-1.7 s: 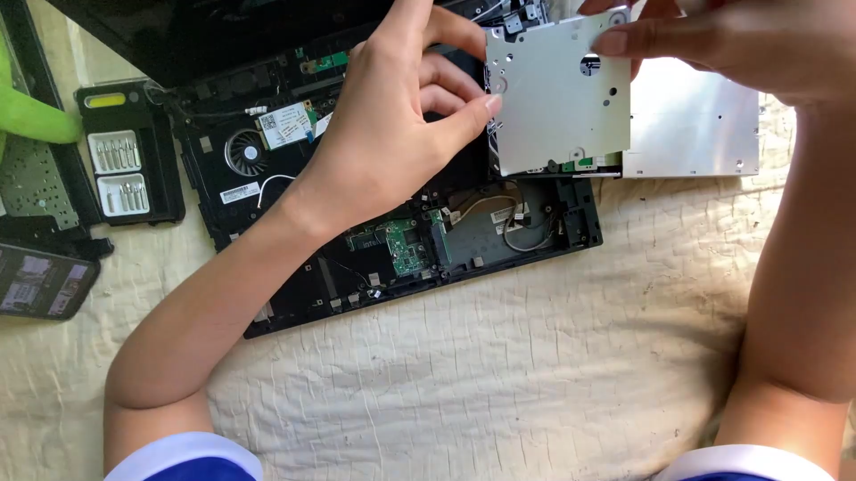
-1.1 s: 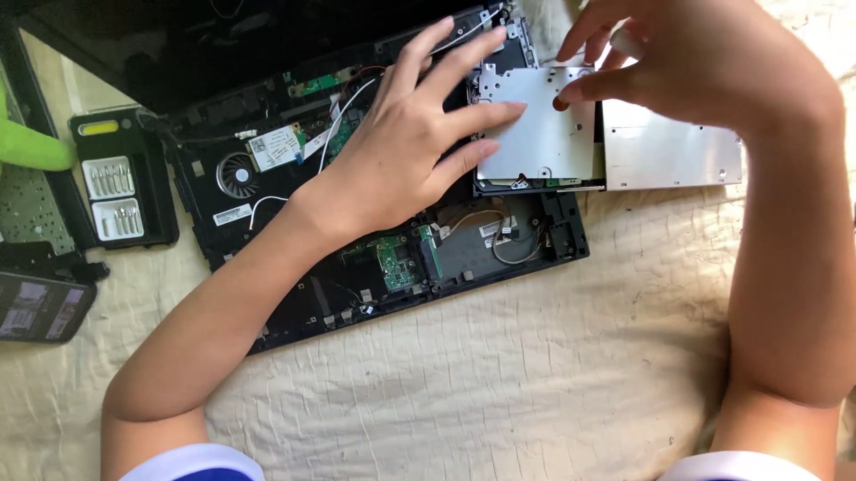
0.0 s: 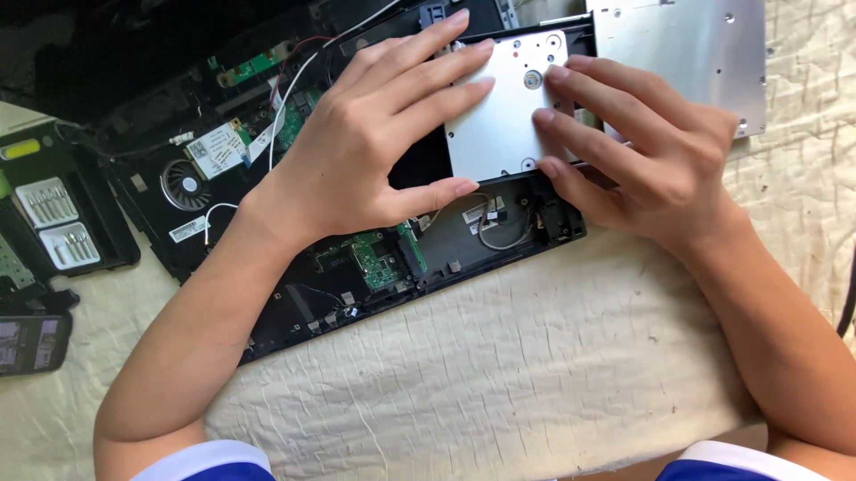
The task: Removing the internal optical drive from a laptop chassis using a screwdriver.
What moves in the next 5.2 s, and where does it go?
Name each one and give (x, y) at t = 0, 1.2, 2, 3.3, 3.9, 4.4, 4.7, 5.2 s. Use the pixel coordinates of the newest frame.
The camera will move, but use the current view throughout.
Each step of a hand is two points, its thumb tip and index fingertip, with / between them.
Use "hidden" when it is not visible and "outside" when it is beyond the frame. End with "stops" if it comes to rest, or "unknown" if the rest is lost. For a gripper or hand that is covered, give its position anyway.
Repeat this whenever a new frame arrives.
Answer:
square silver metal cover plate: (508, 107) (508, 98) (513, 94) (504, 94) (501, 88) stops
left hand: (483, 180)/(492, 80) (479, 159)/(491, 115) (495, 167)/(483, 111) (474, 153)/(491, 100) (477, 150)/(494, 85) (470, 151)/(488, 79) (480, 150)/(488, 79) (497, 180)/(494, 80)
right hand: (545, 146)/(543, 119) (560, 130)/(538, 120) (636, 121)/(580, 107) (552, 160)/(546, 129) (545, 148)/(544, 125) stops

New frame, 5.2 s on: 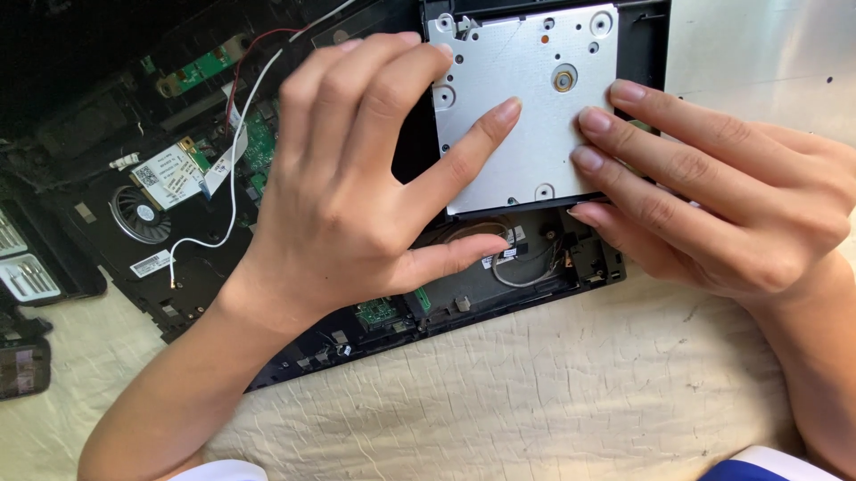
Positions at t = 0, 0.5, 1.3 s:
left hand: (511, 257)/(513, 105) (525, 207)/(513, 100) (502, 201)/(500, 108)

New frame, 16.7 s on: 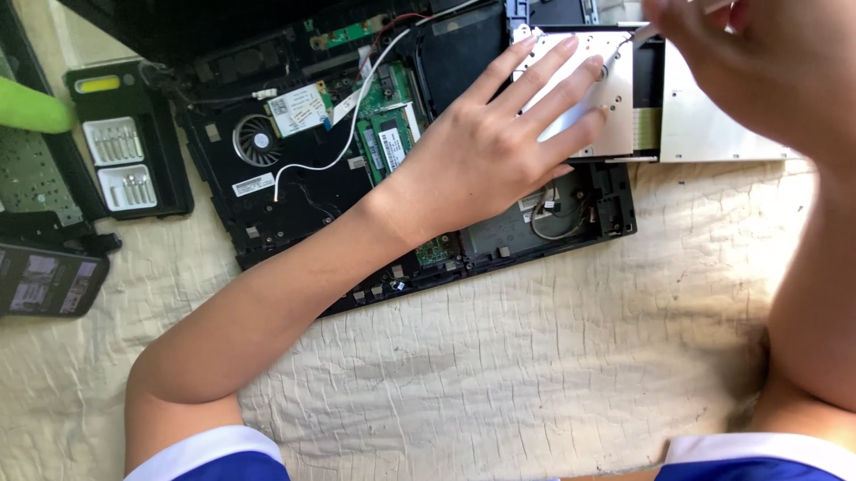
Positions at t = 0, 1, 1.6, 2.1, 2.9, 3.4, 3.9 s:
curved-tip silver tweezers: (655, 27) (692, 9) (674, 18) (677, 18) hidden hidden hidden
left hand: (574, 154)/(587, 120) (575, 160)/(596, 118) (572, 158)/(590, 119) (580, 151)/(593, 117) (574, 157)/(594, 117) (590, 169)/(600, 116) (558, 126)/(570, 118)
right hand: outside/(720, 44) (698, 13)/outside outside/(736, 6) outside/(722, 5) outside/(744, 29) unknown

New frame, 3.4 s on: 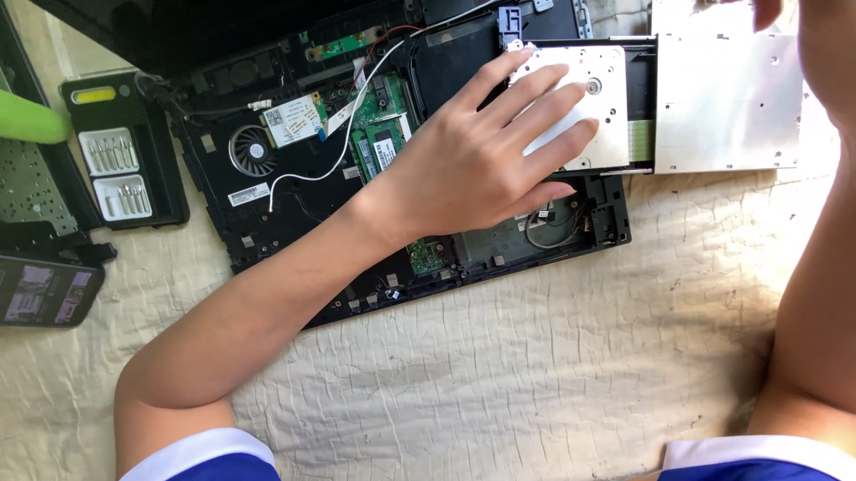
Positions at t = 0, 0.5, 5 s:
left hand: (579, 179)/(587, 128) (547, 138)/(557, 129) (530, 120)/(570, 115)

